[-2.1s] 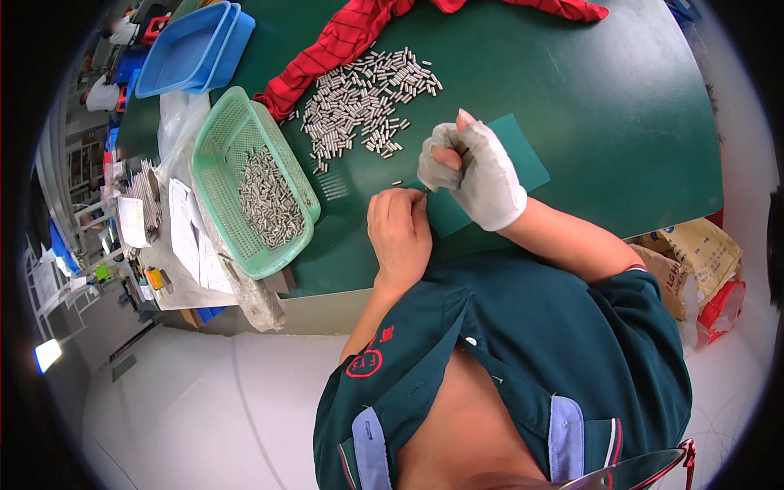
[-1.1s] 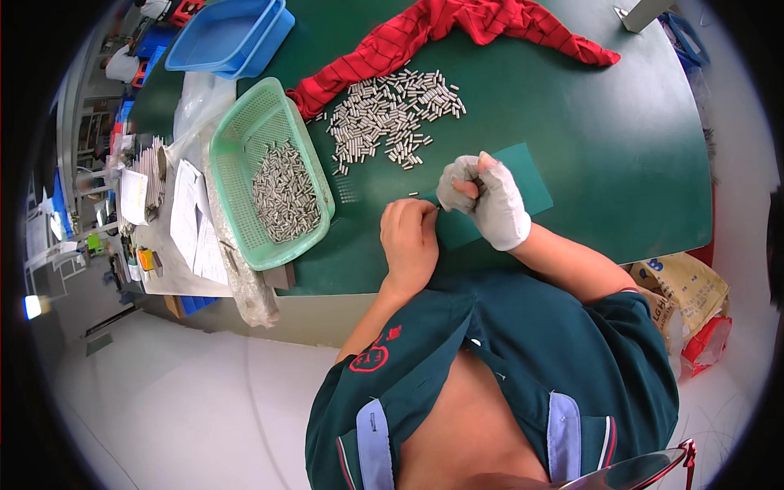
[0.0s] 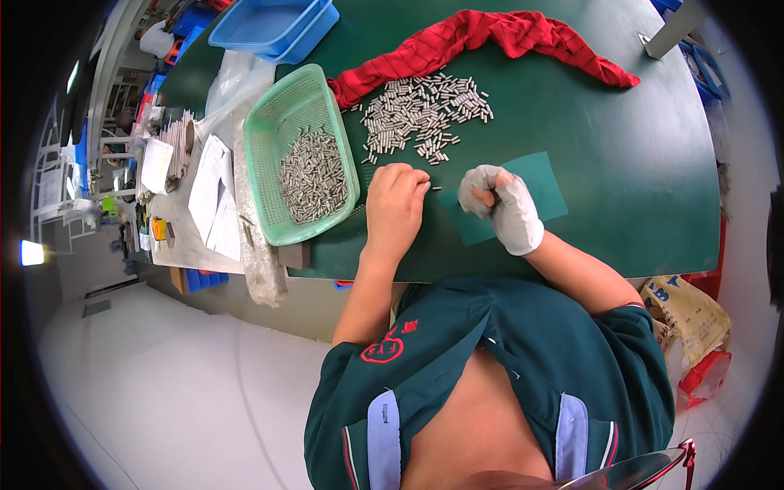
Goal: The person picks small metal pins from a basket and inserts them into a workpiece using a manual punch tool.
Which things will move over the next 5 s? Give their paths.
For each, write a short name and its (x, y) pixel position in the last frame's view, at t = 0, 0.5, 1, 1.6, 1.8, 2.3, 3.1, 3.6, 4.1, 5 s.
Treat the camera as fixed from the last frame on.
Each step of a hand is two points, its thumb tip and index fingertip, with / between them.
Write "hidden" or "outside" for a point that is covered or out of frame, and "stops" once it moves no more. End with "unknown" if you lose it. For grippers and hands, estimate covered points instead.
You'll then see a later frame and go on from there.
small metal pin: (436, 187) (453, 201) (458, 203) (459, 203) (458, 204) (458, 205) (425, 206) hidden hidden hidden
small metal pin: hidden hidden hidden hidden hidden hidden hidden hidden (420, 153) (455, 202)
left hand: (422, 185)/(421, 177) (447, 202)/(445, 199) (451, 208)/(451, 204) (451, 208)/(451, 205) (452, 208)/(451, 205) (453, 207)/(452, 204) (417, 205)/(416, 199) (325, 186)/(319, 180) (416, 158)/(416, 150) (450, 206)/(448, 203)
right hand: (504, 168)/(490, 202) (517, 139)/(500, 186) (514, 134)/(506, 179) (514, 135)/(503, 179) (513, 137)/(499, 181) (509, 154)/(494, 196) (504, 168)/(489, 199) (506, 166)/(490, 199) unknown

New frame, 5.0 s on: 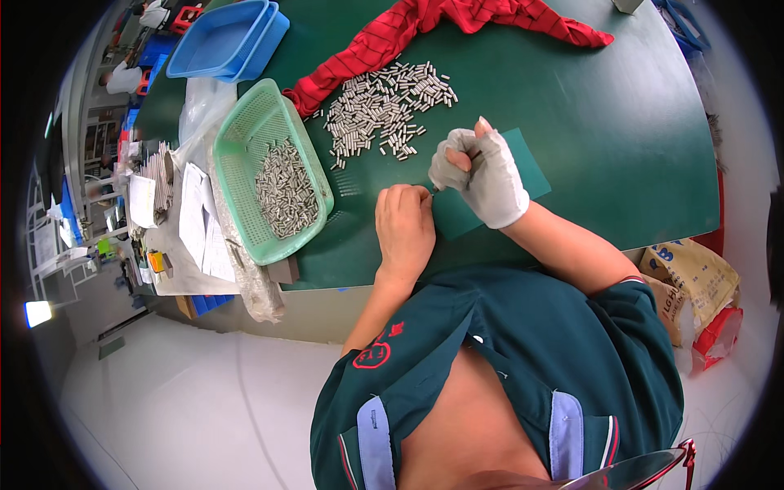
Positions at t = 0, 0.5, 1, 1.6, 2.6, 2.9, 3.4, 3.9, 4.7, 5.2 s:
small metal pin: (431, 195) (431, 195) hidden hidden (383, 216) (371, 209) hidden hidden hidden hidden
small metal pin: (382, 151) (382, 151) (382, 151) (382, 151) (382, 151) (382, 151) (380, 158) (378, 165) (398, 184) (434, 191)
right hand: (476, 114)/(468, 167) (473, 116)/(466, 167) (473, 117)/(465, 168) (470, 142)/(463, 185) (453, 169)/(456, 194) (460, 168)/(457, 193) (460, 166)/(458, 196) (459, 166)/(456, 196) (471, 150)/(460, 190) (484, 117)/(473, 168)

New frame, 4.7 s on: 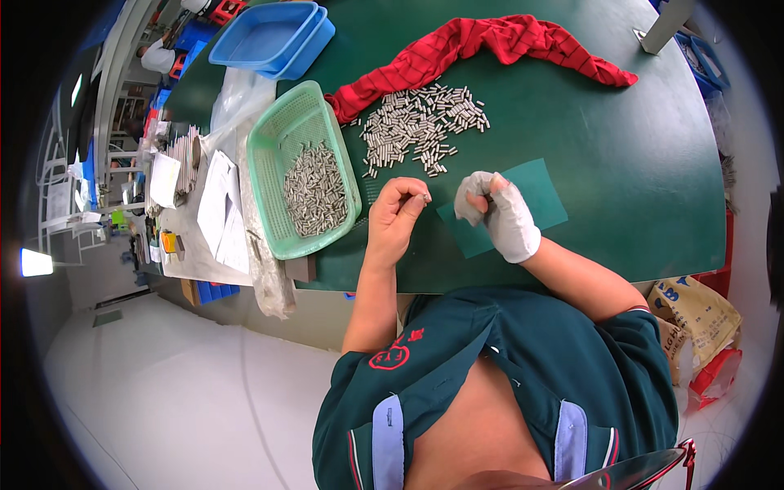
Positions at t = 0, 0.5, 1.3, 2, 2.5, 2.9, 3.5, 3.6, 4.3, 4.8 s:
small metal pin: (426, 198) (458, 210) (454, 217) (455, 221) (451, 217) (399, 225) hidden hidden hidden hidden
small metal pin: hidden hidden hidden hidden hidden hidden hidden hidden (422, 190) (446, 214)
left hand: (423, 197)/(422, 193) (448, 218)/(452, 210) (447, 221)/(448, 216) (448, 224)/(447, 220) (441, 220)/(440, 216) (397, 225)/(393, 223) (408, 176)/(407, 166) (412, 167)/(411, 158) (416, 187)/(416, 184) (441, 215)/(439, 212)
right hand: (501, 172)/(485, 210) (514, 144)/(499, 190) (504, 143)/(496, 189) (501, 156)/(491, 204) (501, 168)/(490, 208) (497, 178)/(488, 212) (497, 178)/(485, 212) (495, 178)/(485, 213) (492, 184)/(481, 216) (517, 141)/(499, 189)

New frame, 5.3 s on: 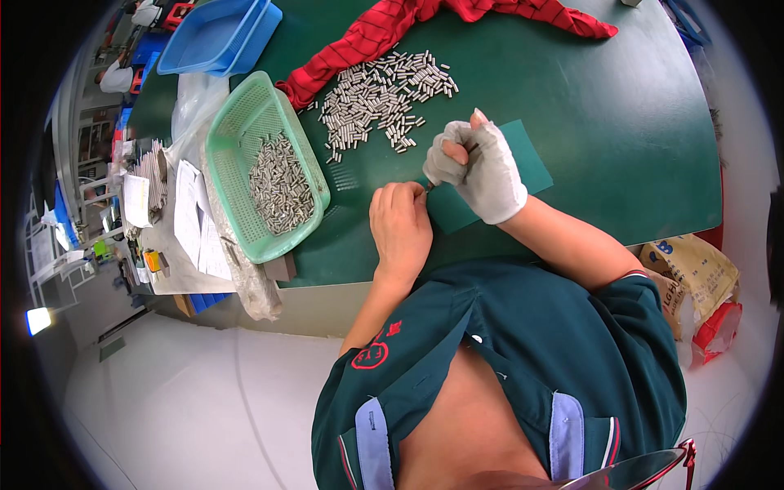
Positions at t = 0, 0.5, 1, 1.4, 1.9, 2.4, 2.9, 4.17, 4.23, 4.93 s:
small metal pin: (426, 190) (427, 191) (418, 192) (410, 194) (324, 204) hidden hidden hidden hidden hidden
small metal pin: hidden hidden hidden hidden hidden hidden (379, 139) (426, 193) stops
left hand: (419, 197)/(418, 195) (420, 196)/(418, 194) (422, 196)/(422, 193) (405, 196)/(401, 195) (321, 207)/(318, 207) (373, 146)/(366, 138) (373, 143)/(368, 142) (420, 197)/(417, 190) stops
right hand: (470, 106)/(467, 158) (468, 108)/(464, 161) (464, 129)/(459, 181) (464, 153)/(456, 188) (465, 169)/(456, 192) (458, 172)/(452, 196) (454, 167)/(449, 195) (475, 115)/(469, 165) (473, 115)/(468, 165) (469, 112)/(466, 162)

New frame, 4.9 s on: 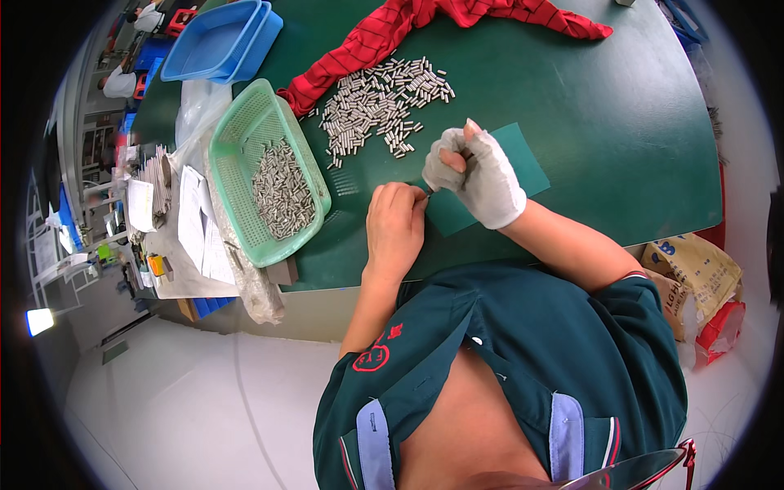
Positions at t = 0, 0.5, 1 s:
right hand: (465, 117)/(463, 167) (460, 126)/(459, 173) (451, 147)/(454, 184)

